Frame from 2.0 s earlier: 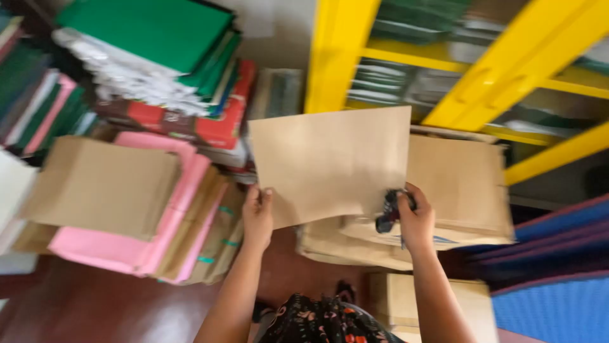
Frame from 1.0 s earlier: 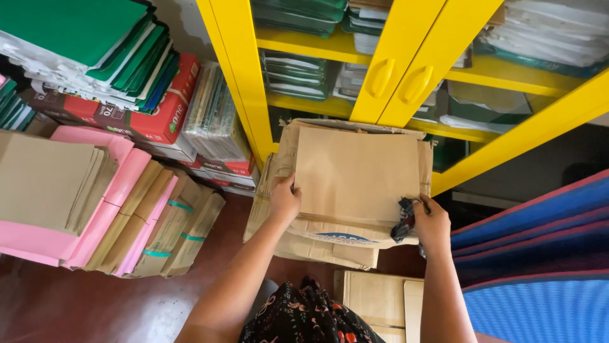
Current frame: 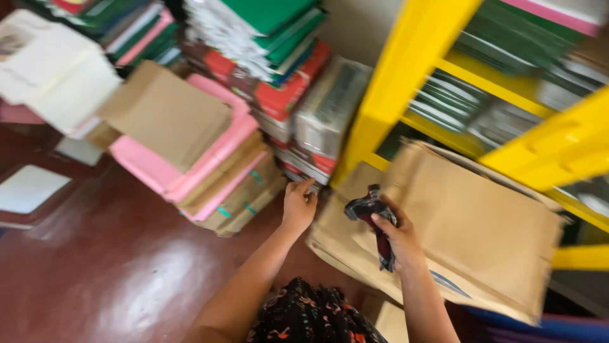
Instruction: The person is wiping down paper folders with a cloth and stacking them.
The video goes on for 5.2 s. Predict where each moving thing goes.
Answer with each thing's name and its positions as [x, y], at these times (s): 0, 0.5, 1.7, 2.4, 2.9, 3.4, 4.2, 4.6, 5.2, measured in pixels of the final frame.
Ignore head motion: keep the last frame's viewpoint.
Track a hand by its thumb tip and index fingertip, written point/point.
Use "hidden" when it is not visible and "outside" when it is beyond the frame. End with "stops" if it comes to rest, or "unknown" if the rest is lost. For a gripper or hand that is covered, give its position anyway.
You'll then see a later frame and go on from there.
dark plaid cloth: [372, 217] [251, 187] [162, 85] [189, 106] [228, 117] [239, 116] [212, 111] [204, 155] [163, 133]
brown paper folder: [164, 112] [164, 112] [164, 112] [164, 112] [164, 112] [165, 125] [181, 142] [184, 135] [185, 137]
left hand: [314, 197]/[313, 181] [190, 192]/[189, 178] [207, 172]/[177, 157] [208, 164]/[165, 155] [213, 172]/[187, 157] [213, 180]/[193, 165] [184, 171]/[185, 170] [190, 179]/[188, 178] [191, 178]/[189, 178]
right hand: [371, 215]/[383, 197] [255, 175]/[258, 184] [168, 111]/[162, 91] [205, 127]/[190, 111] [227, 119]/[234, 108] [231, 121]/[239, 120] [208, 110]/[213, 108] [189, 173]/[180, 166] [144, 150]/[142, 149]

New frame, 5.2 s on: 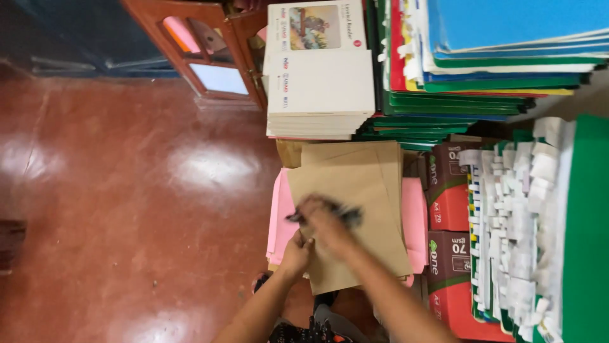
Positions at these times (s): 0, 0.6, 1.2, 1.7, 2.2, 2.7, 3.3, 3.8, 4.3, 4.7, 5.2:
dark plaid cloth: [333, 212] [426, 230] outside outside outside outside outside outside outside outside outside
brown paper folder: [344, 224] [339, 215] [370, 287] outside outside outside outside outside outside stops
left hand: [310, 241]/[309, 233] [295, 238]/[293, 219] [301, 280]/[317, 269] outside outside outside outside outside outside outside outside
right hand: [304, 209]/[303, 207] [430, 233]/[431, 219] outside outside outside outside outside outside outside outside outside

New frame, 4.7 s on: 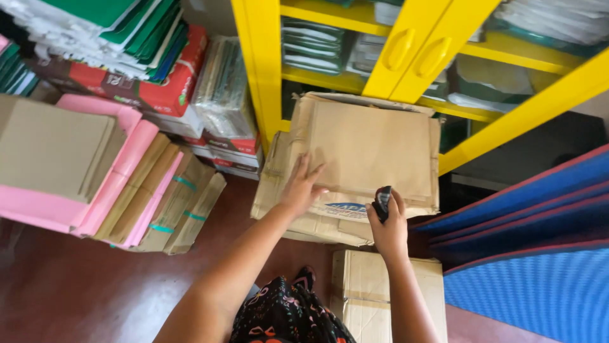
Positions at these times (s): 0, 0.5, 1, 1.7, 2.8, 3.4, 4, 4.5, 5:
dark plaid cloth: [382, 203] [207, 215] [63, 220] [44, 151] [30, 173] [125, 147] [92, 128] [91, 112] [99, 101]
brown paper folder: [50, 147] [50, 147] [50, 147] [50, 147] [50, 147] [72, 167] [72, 157] [53, 139] [53, 153]
left hand: [326, 192]/[326, 165] [221, 200]/[214, 179] [103, 227]/[102, 216] [112, 196]/[76, 190] [113, 200]/[53, 195] [125, 187]/[115, 171] [118, 183]/[110, 178] [60, 157]/[53, 157] [61, 148]/[49, 151]
right hand: [365, 208]/[385, 192] [224, 218]/[237, 196] [113, 195]/[133, 193] [105, 177]/[96, 161] [92, 187]/[83, 183] [173, 153]/[185, 152] [144, 131]/[158, 132] [142, 113]/[150, 113] [148, 101]/[162, 107]

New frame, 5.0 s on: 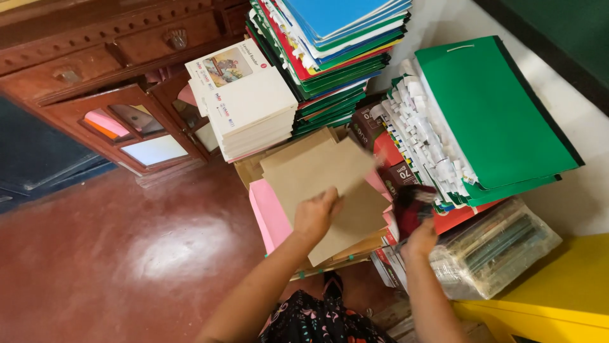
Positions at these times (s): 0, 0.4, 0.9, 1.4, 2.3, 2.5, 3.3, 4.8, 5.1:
dark plaid cloth: [412, 209] [346, 184] [321, 167] [303, 138] [314, 203] [335, 223] [326, 206] stops
brown paper folder: [328, 195] [315, 174] [295, 186] [299, 189] [273, 171] [294, 200] [411, 335] outside outside
left hand: [341, 204]/[333, 201] [296, 210]/[280, 206] [287, 227]/[281, 221] [286, 227]/[278, 217] [236, 207]/[239, 198] [218, 211]/[234, 207] [356, 286]/[361, 276] outside outside
right hand: [427, 209]/[423, 211] [354, 215]/[352, 213] [314, 192]/[318, 171] [305, 159]/[302, 140] [327, 219]/[328, 206] [332, 235]/[351, 212] outside outside outside

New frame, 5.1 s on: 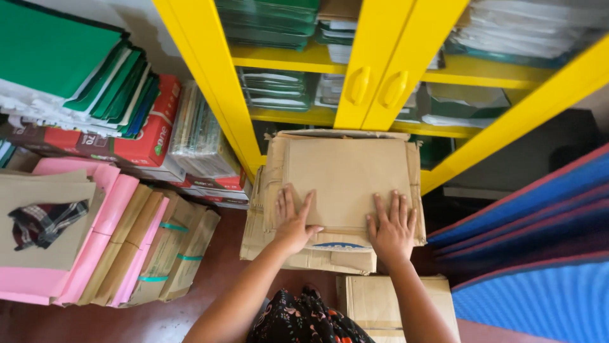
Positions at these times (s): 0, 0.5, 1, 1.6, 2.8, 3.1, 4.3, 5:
dark plaid cloth: [46, 223] [46, 223] [46, 223] [32, 236] [40, 250] [58, 201] [75, 179] [13, 274]
brown paper folder: [348, 183] [356, 197] stops
brown paper folder: [38, 224] [38, 224] [38, 224] [38, 224] [38, 224] [38, 224] outside [87, 229]
left hand: [321, 228]/[312, 190] [246, 225]/[234, 205] [95, 265]/[72, 250] [71, 282]/[50, 268] [90, 256]/[23, 264] [86, 254]/[20, 261] outside [64, 287]/[70, 284]
right hand: [368, 218]/[375, 196] [345, 217]/[356, 194] [144, 262]/[132, 238] [65, 253]/[42, 238] [59, 254]/[52, 249] [86, 206]/[69, 194] [79, 162]/[93, 170] [53, 265]/[41, 262]

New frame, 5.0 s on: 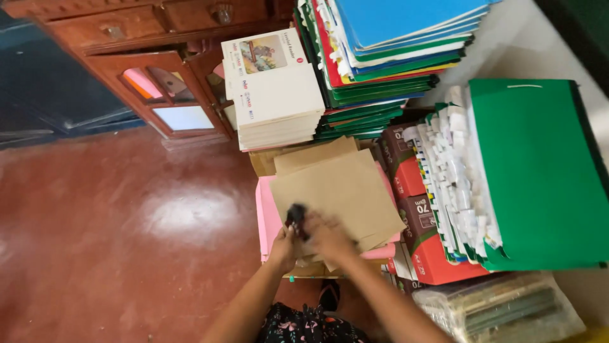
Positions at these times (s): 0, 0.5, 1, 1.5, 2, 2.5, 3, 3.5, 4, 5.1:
dark plaid cloth: [299, 221] [295, 190] [364, 185] [364, 206] [364, 234] stops
brown paper folder: [335, 202] [339, 204] [323, 196] [356, 235] outside outside outside outside outside outside
left hand: [289, 228]/[290, 224] [287, 224]/[288, 224] [279, 212]/[280, 209] [284, 289]/[308, 273] outside/[373, 338] outside outside outside outside [333, 324]/[339, 301]
right hand: [313, 236]/[310, 219] [301, 207]/[301, 188] [366, 206]/[366, 191] [355, 256]/[376, 235] outside outside outside outside outside outside

